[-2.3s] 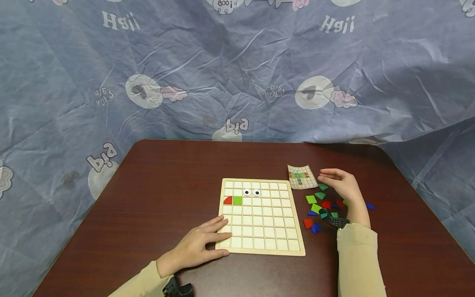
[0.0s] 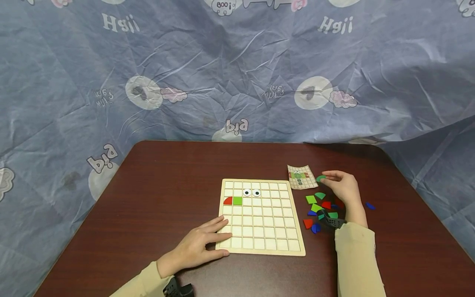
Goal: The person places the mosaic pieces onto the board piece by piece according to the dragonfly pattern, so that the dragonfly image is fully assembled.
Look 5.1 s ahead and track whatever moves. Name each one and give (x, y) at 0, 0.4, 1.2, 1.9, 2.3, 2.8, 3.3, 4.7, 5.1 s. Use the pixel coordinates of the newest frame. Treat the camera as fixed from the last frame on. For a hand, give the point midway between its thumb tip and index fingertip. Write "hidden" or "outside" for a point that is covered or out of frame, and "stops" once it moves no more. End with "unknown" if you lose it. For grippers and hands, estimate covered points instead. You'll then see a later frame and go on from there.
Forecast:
dark green quarter-circle piece: (321, 178) (309, 172) (276, 173) (250, 195) (249, 200) stops
right hand: (328, 176) (317, 171) (285, 171) (258, 192) (255, 198) (254, 198) (254, 199) (321, 182) (325, 187)

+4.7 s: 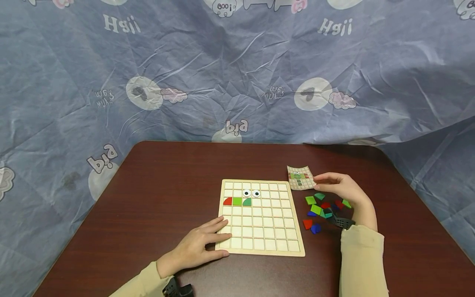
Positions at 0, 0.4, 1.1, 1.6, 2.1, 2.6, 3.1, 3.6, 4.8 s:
dark green quarter-circle piece: (319, 196) (319, 196) (318, 195) (318, 193) (302, 185) (277, 188) (263, 198) (257, 203) (256, 202)
right hand: (320, 183) (324, 188) (323, 193) (322, 192) (308, 185) (284, 188) (267, 194) (260, 198) (280, 186)

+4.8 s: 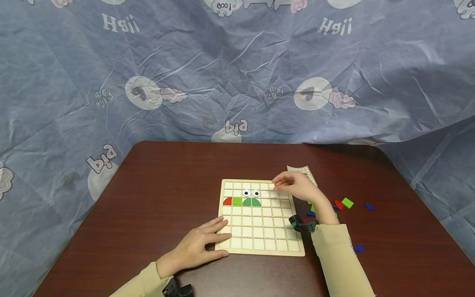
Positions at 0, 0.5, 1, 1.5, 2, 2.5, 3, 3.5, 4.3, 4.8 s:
light green square piece: (310, 200) (310, 200) (310, 200) (310, 200) (309, 199) (303, 195) (283, 194) (269, 200) (267, 202) (266, 203)
right hand: (280, 186) (309, 180) (315, 189) (315, 197) (313, 198) (307, 194) (288, 190) (274, 195) (271, 198) (270, 200)

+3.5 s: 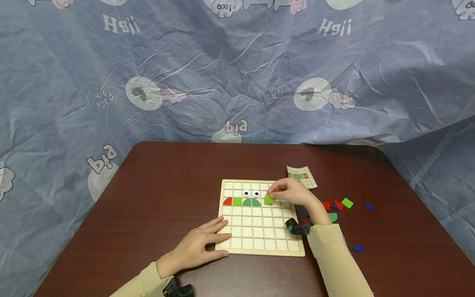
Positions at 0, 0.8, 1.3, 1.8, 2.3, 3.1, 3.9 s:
right hand: (274, 195) (271, 198) (270, 200) (280, 190) (315, 182) (333, 199) (330, 204)

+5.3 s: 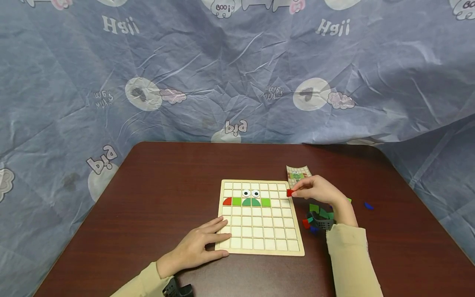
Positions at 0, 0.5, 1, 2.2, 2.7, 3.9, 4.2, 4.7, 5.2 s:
red quarter-circle piece: (289, 193) (278, 198) (274, 201) stops
right hand: (299, 193) (286, 198) (282, 201) (280, 203) (291, 197) (344, 202) (344, 204) (341, 204) (340, 205)

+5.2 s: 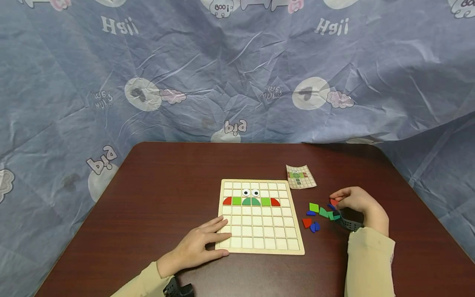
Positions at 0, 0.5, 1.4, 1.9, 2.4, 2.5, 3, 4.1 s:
red quarter-circle piece: (334, 203) (332, 201) (329, 195) (311, 178) (270, 177) (259, 178) (232, 198) (227, 210)
right hand: (339, 203) (337, 204) (335, 196) (315, 177) (277, 176) (268, 176) (241, 196) (233, 207)

